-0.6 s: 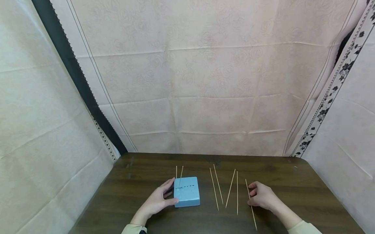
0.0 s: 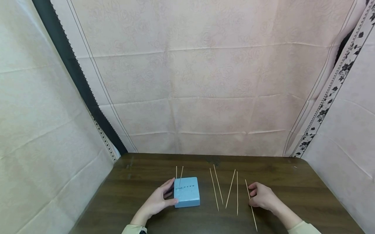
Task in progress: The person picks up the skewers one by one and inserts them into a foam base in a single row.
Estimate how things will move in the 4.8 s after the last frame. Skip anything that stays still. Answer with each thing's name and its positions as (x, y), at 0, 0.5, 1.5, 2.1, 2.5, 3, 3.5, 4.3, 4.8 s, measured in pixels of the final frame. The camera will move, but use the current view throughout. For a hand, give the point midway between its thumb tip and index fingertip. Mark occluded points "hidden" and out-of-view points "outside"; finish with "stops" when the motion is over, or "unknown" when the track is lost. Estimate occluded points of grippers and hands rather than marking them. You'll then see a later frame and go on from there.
thin wooden skewer: (251, 204) (251, 205) (252, 204) (254, 201) (252, 197) (246, 189) (247, 185) (247, 182) (240, 181)
right hand: (249, 196) (248, 196) (250, 197) (251, 192) (249, 189) (243, 182) (245, 176) (246, 173) (241, 172)

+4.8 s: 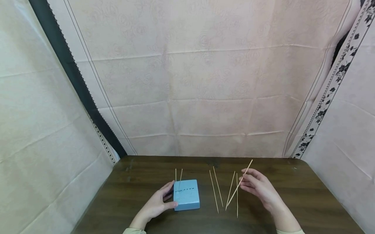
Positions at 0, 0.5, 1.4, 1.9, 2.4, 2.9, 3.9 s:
thin wooden skewer: (240, 183) (232, 181) (212, 172) (202, 170) (197, 171) (192, 172) (189, 175)
right hand: (241, 174) (233, 173) (213, 166) (202, 165) (196, 167) (191, 169) (186, 174)

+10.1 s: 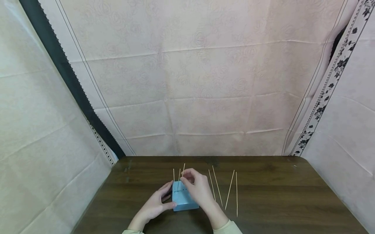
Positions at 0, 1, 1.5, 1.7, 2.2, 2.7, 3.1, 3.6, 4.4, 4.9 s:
thin wooden skewer: (237, 194) (237, 194) (237, 194) (237, 194) (237, 194) (237, 194) (237, 194) (237, 194) (232, 198) (237, 202)
right hand: (180, 176) (180, 176) (184, 174) (188, 174) (202, 178) (217, 185) (226, 193) (233, 193) (235, 190) (239, 193)

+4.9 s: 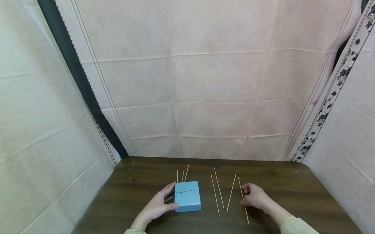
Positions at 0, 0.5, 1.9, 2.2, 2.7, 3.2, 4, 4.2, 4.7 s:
thin wooden skewer: (244, 201) (246, 207) (258, 205) (258, 197) (265, 190) (269, 185) (251, 183) (241, 182) (222, 171)
right hand: (241, 196) (246, 198) (255, 196) (254, 190) (261, 181) (267, 180) (249, 178) (239, 177) (219, 171)

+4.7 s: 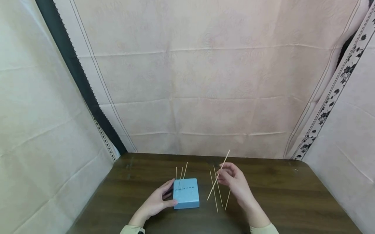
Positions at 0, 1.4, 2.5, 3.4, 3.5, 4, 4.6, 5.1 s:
thin wooden skewer: (219, 175) (203, 168) (194, 172) (191, 173) (191, 173) (190, 174) stops
right hand: (218, 169) (202, 165) (193, 170) (189, 172) (189, 173) (187, 174) stops

